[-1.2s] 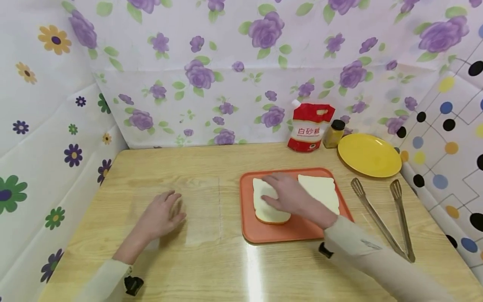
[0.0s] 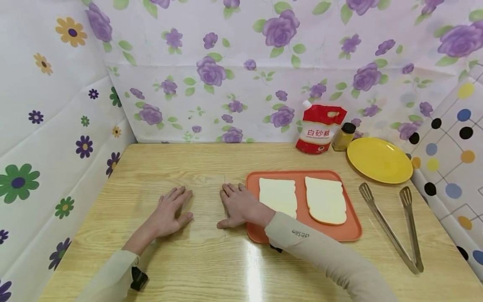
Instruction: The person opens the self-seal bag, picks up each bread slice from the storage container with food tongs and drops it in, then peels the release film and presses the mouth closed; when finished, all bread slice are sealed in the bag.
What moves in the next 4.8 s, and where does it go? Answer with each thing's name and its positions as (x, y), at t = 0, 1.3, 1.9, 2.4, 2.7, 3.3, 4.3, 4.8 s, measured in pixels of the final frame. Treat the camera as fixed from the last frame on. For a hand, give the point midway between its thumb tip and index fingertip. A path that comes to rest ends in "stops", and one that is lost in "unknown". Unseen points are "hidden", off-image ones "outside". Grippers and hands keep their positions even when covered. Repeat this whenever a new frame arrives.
metal food tongs: (398, 227) (398, 227) (398, 227) (398, 227) (398, 227) (398, 227) (375, 236) (353, 252)
left hand: (190, 201) (179, 196) stops
right hand: (216, 206) (217, 206) (218, 205) (254, 195) (325, 189) (390, 214) (363, 220) (343, 234)

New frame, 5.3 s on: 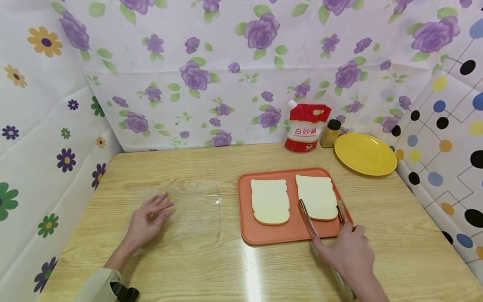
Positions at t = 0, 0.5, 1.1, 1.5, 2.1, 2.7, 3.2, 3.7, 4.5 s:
white bread slice: (317, 197) (317, 197) (316, 188) (298, 185) (245, 200) (217, 208) (194, 210) (183, 211) (179, 212)
metal food tongs: (332, 247) (330, 245) (333, 239) (332, 233) (297, 226) (272, 216) (245, 210) (234, 209) (225, 210)
right hand: (323, 235) (319, 235) (325, 232) (320, 223) (279, 219) (257, 214) (235, 209) (225, 208) (215, 209)

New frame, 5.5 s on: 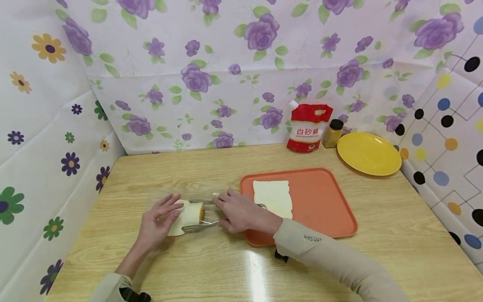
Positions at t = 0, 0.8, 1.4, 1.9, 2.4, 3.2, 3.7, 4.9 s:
white bread slice: (183, 217) (177, 226) stops
white bread slice: (274, 199) (274, 199) (274, 199) (274, 199) (274, 199) (271, 205) (272, 195) (232, 219)
metal food tongs: (223, 212) (237, 213) (275, 224) (295, 244) (284, 250) (283, 250) (287, 245) (284, 243)
right hand: (214, 210) (227, 211) (265, 216) (284, 229) (277, 233) (274, 236) (280, 230) (270, 233)

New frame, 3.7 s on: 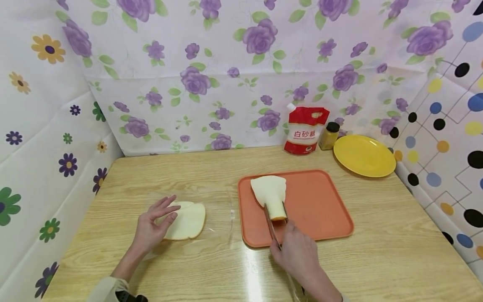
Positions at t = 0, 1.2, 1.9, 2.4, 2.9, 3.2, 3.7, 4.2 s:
white bread slice: (271, 195) (233, 218) (225, 216) (219, 217) (208, 215) (199, 215) (189, 215) (185, 216)
metal food tongs: (285, 246) (282, 243) (274, 230) (268, 229) (260, 220) (250, 217) (239, 217) (232, 216)
right hand: (278, 231) (268, 234) (261, 224) (258, 223) (246, 218) (237, 214) (226, 215) (219, 214)

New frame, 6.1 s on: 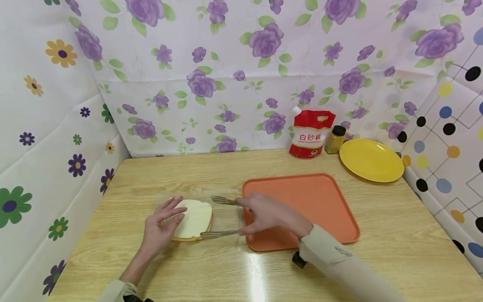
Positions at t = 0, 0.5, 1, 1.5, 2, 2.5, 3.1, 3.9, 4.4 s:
metal food tongs: (248, 218) (282, 222) (330, 224) (371, 229) (394, 232) stops
right hand: (235, 216) (269, 216) (314, 215) (355, 215) (381, 216) (383, 217) (384, 219) (284, 233) (229, 246)

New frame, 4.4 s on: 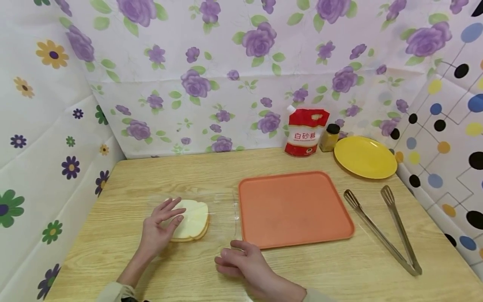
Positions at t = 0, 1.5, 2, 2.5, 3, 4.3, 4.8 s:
clear self-seal plastic bag: (191, 221) (192, 222) (193, 221) (193, 223) (206, 232) (256, 226) (265, 244)
white bread slice: (188, 240) (185, 240) (190, 239) (190, 244) (211, 245) (256, 222) (264, 252)
white bread slice: (189, 219) (184, 220) (189, 220) (187, 225) (196, 238) (257, 244) (264, 275)
left hand: (183, 213) (198, 183) (213, 191) (208, 188) (193, 184) (205, 207) (216, 228)
right hand: (225, 245) (211, 233) (210, 233) (216, 233) (239, 225) (302, 193) (312, 219)

